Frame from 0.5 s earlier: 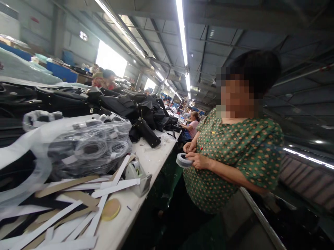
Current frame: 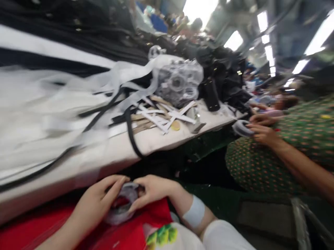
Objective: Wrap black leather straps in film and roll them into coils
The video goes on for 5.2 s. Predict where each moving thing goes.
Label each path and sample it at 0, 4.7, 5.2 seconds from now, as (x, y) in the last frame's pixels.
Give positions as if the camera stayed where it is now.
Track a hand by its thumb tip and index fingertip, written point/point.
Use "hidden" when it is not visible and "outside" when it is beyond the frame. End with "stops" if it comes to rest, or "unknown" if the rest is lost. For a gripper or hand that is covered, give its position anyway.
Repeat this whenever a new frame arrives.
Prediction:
right hand: (127, 220)/(129, 204) (151, 135)/(151, 134) (152, 132)/(152, 135)

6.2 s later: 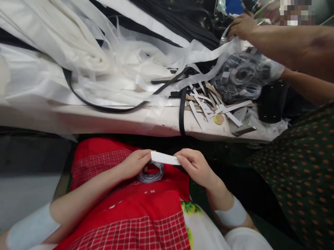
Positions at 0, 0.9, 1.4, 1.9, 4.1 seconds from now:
film-wrapped black strap coil: (151, 172) (152, 179) (157, 174) (157, 177) (172, 150)
short white paper strip: (165, 158) (162, 170) (163, 165) (163, 167) (173, 151)
left hand: (157, 153)/(158, 161) (162, 163)/(160, 170) (162, 167)/(157, 174) (161, 168)/(159, 172) (176, 155)/(170, 147)
right hand: (178, 157)/(173, 162) (169, 164)/(173, 167) (159, 160)/(159, 166) (168, 161)/(162, 165) (215, 140)/(211, 143)

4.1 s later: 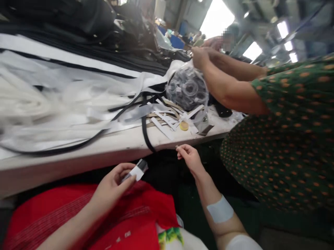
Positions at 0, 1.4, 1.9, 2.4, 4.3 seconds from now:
film-wrapped black strap coil: (135, 174) hidden hidden (143, 166) (185, 26)

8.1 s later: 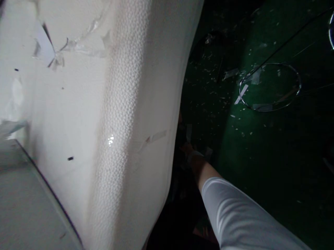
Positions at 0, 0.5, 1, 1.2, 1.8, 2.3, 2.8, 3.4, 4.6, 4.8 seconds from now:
translucent film strip: (188, 133) (195, 146) (204, 164) (223, 173) outside outside outside outside outside outside

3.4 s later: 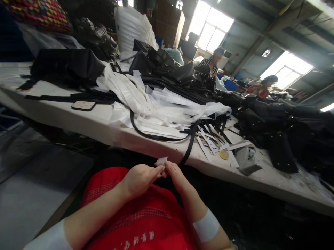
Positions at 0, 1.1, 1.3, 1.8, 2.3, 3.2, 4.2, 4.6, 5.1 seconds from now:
translucent film strip: (162, 162) (160, 160) (163, 162) (162, 173) (160, 168) (161, 170) (133, 151) hidden hidden
long translucent film strip: hidden hidden hidden hidden hidden hidden (137, 116) (134, 142) (149, 147)
left hand: (158, 174)/(163, 168) (170, 173)/(171, 174) (171, 174)/(173, 175) (168, 180)/(171, 186) (166, 177)/(167, 184) (167, 181)/(169, 188) (142, 155)/(145, 158) (132, 138)/(145, 145) (139, 121)/(146, 127)
right hand: (163, 160)/(155, 166) (222, 153)/(225, 151) (218, 151)/(219, 149) (168, 169)/(168, 171) (164, 171)/(165, 170) (162, 171)/(166, 172) (154, 137)/(155, 144) (146, 171)/(149, 174) (160, 172)/(160, 176)

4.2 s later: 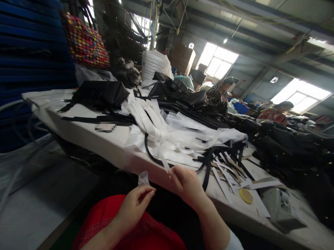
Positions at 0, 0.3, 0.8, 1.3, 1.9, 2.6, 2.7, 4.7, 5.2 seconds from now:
translucent film strip: (144, 179) hidden hidden hidden hidden (146, 182) (150, 183) hidden hidden
long translucent film strip: (164, 160) (157, 187) (171, 194) (184, 175) (181, 188) stops
long black leather strap: (159, 163) (159, 163) (159, 163) (159, 163) (184, 184) (180, 184) stops
long translucent film strip: hidden hidden hidden hidden hidden hidden (188, 151) (215, 199) (197, 191)
left hand: (155, 191)/(157, 194) (146, 167)/(158, 177) (154, 147)/(161, 154) (157, 131)/(163, 134) (155, 164)/(153, 160) (153, 194)/(155, 192) (157, 195)/(159, 194) unknown
right hand: (171, 171)/(171, 178) (160, 217)/(162, 222) (175, 219)/(174, 225) (189, 208)/(183, 202) (204, 164)/(201, 162) (193, 150)/(191, 151) (190, 151)/(192, 155) (166, 241)/(169, 230) (155, 234)/(156, 225)

